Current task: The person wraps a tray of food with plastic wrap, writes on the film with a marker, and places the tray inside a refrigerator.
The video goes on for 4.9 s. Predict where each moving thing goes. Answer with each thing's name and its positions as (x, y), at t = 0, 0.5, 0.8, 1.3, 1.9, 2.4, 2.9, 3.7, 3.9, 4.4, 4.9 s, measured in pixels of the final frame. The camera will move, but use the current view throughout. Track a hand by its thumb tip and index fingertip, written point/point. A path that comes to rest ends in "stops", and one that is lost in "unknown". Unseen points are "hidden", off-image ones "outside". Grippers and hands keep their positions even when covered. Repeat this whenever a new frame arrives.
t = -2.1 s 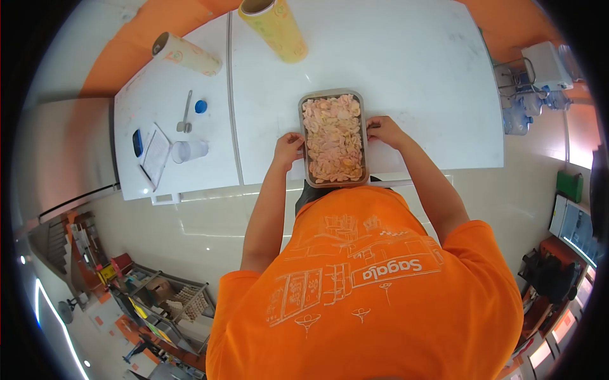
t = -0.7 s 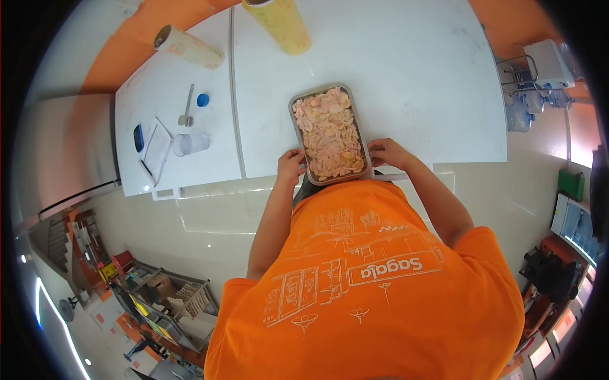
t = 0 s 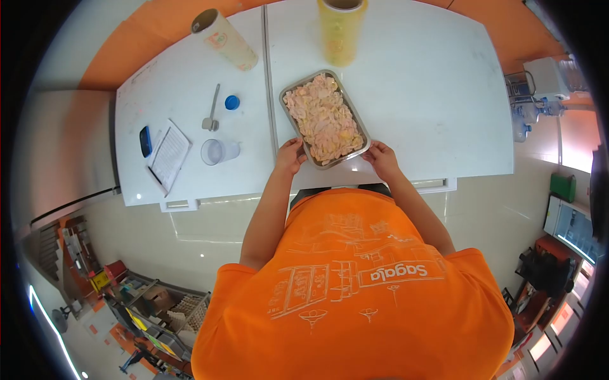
metal tray of raw chicken: (324, 119) (326, 120) (330, 121) (364, 126) (410, 113) (410, 99) (427, 106) (426, 125) stops
left hand: (300, 140)/(301, 139) (299, 142)/(299, 141) (303, 153)/(298, 148) (294, 142)/(291, 136) (389, 120)/(383, 123) (405, 119)/(389, 124) (452, 113)/(433, 115) (524, 146)/(515, 149) (524, 156)/(517, 159) (514, 190)/(508, 192) (517, 226)/(512, 223)
right hand: (370, 146)/(366, 145) (364, 153)/(361, 150) (376, 150)/(376, 147) (402, 149)/(400, 150) (451, 200)/(445, 196) (460, 234)/(454, 235) (543, 173)/(541, 172) unknown

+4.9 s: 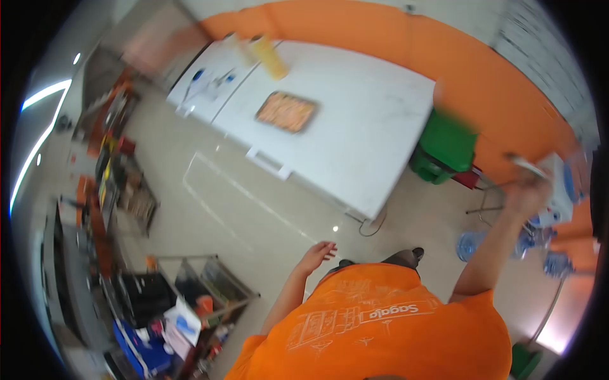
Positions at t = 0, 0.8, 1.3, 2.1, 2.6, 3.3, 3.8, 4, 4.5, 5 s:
metal tray of raw chicken: (286, 111) (286, 111) (286, 111) (302, 105) stops
marker with red label: (528, 167) (263, 190) (276, 108) (323, 97) (327, 94) (322, 92) (322, 92) (321, 92) (323, 93) (320, 88)
black marker cap: (510, 157) (252, 205) (236, 134) (296, 72) (293, 69) (294, 72) (294, 72) (294, 72) (295, 72) (292, 61)
left hand: (331, 244)/(335, 245) (255, 209)/(259, 215) (235, 134)/(232, 142) (301, 79)/(301, 79) (299, 75)/(295, 76) (298, 76)/(292, 77) (298, 77)/(292, 78) (298, 77)/(292, 77) (300, 78)/(293, 78) (294, 67)/(293, 68)
right hand: (500, 162)/(494, 154) (258, 181)/(265, 189) (270, 107)/(270, 111) (323, 96)/(327, 94) (326, 95)/(328, 92) (321, 93)/(324, 90) (322, 92)/(324, 89) (321, 92)/(324, 89) (323, 93)/(325, 91) (320, 88)/(322, 85)

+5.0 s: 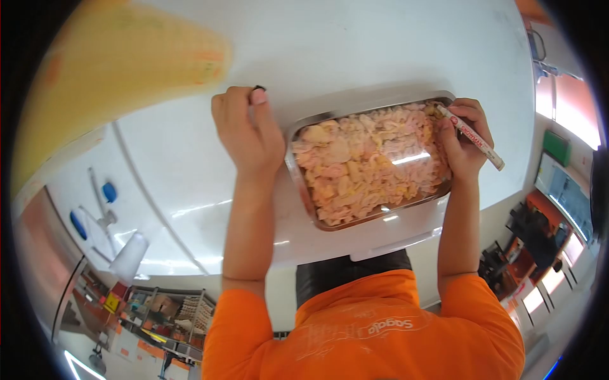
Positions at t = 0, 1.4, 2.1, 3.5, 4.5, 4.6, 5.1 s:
marker with red label: (470, 137) (524, 225) (512, 239) (511, 242) (387, 179) (368, 182) (359, 179)
black marker cap: (259, 90) (291, 102) stops
black smartphone: hidden hidden (244, 365) (268, 357) (256, 133) (253, 134) (267, 132)
left hand: (268, 92)/(261, 97) (311, 311)/(308, 307) (262, 379)/(238, 352) (228, 356)/(261, 346) (201, 189)/(259, 96) (195, 184)/(254, 98) (202, 153)/(268, 85)
right hand: (445, 119)/(452, 112) (511, 214)/(512, 203) (485, 226)/(488, 214) (496, 230)/(498, 221) (360, 160)/(365, 149) (341, 166)/(344, 155) (333, 163)/(335, 153)

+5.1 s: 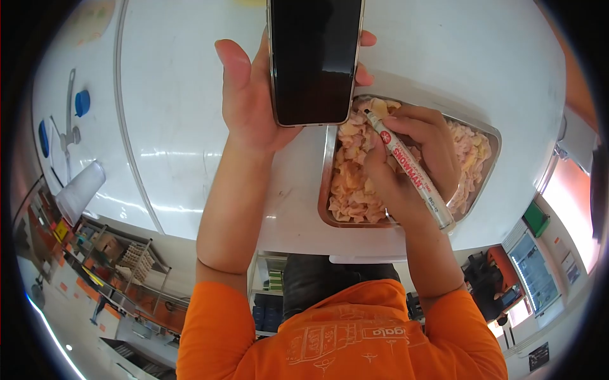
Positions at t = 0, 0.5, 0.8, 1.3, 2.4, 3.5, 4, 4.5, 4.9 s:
marker with red label: (409, 169) (496, 168) (492, 162) (492, 166) (487, 161) (480, 223) (498, 260) (440, 319) (430, 344)
black smartphone: (314, 55) (364, 48) (344, 46) (340, 50) (336, 46) (378, 56) (536, 183) (291, 301) (238, 329)
left hand: (198, 44)/(332, 3) (198, 52)/(330, 12) (192, 53)/(322, 6) (188, 57)/(321, 10) (192, 53)/(319, 10) (237, 29)/outside (157, 11)/outside (219, 136)/(251, 103) (236, 241)/(185, 199)
right hand: (375, 138)/(391, 124) (476, 147)/(486, 140) (474, 136)/(485, 131) (474, 142)/(484, 136) (472, 141)/(480, 131) (463, 210)/(467, 205) (497, 250)/(485, 251) (434, 325)/(426, 319) (428, 349)/(418, 342)

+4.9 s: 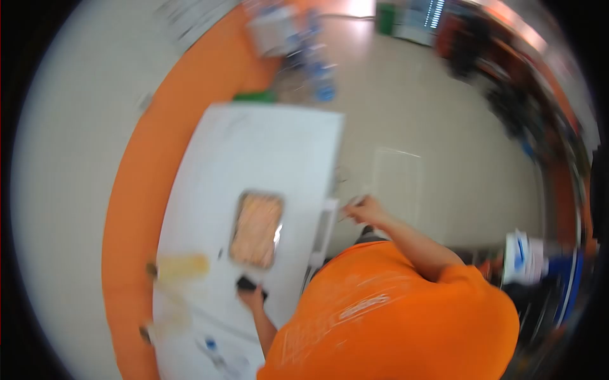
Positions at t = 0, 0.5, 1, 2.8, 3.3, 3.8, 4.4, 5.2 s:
marker with red label: (355, 205) (337, 231) (290, 235) (285, 122) hidden hidden hidden hidden
black smartphone: (250, 288) (228, 285) (228, 285) hidden hidden hidden hidden hidden
left hand: (262, 283)/(241, 284) (228, 255)/(220, 246) (224, 242)/(217, 239) (291, 122)/(285, 120) (336, 76)/(333, 71) (435, 89)/(432, 88) (511, 111)/(505, 111) (567, 142)/(564, 139)
right hand: (346, 209)/(353, 217) (328, 234)/(334, 237) (281, 239)/(282, 238) (441, 144)/(441, 148) (456, 150)/(455, 155) (480, 143)/(479, 148) (527, 156)/(526, 160) (551, 200)/(551, 200)

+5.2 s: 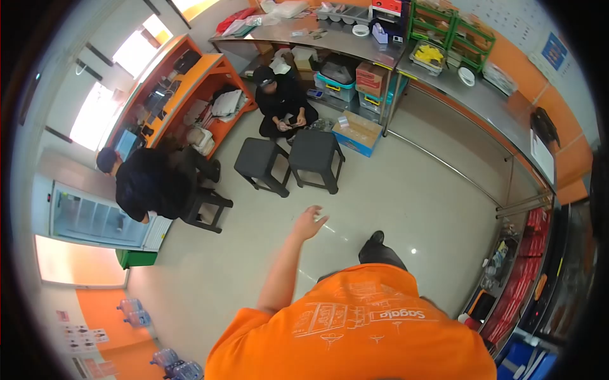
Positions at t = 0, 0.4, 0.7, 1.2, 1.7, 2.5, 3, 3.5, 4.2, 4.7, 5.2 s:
plain white marker: hidden hidden hidden hidden hidden (322, 57) (372, 250) (323, 348) outside outside outside
left hand: (328, 218)/(319, 209) (354, 152)/(350, 158) (349, 73)/(348, 80) (331, 47)/(323, 54) (334, 45)/(327, 54) (342, 85)/(341, 92) (369, 251)/(369, 242) (321, 343)/(328, 338) outside outside outside
right hand: (413, 299)/(413, 302) (424, 139)/(424, 141) (377, 95)/(376, 97) (346, 33)/(349, 33) (316, 22)/(317, 23) (332, 51)/(331, 52) (375, 229)/(373, 233) (316, 359)/(319, 351) outside outside outside

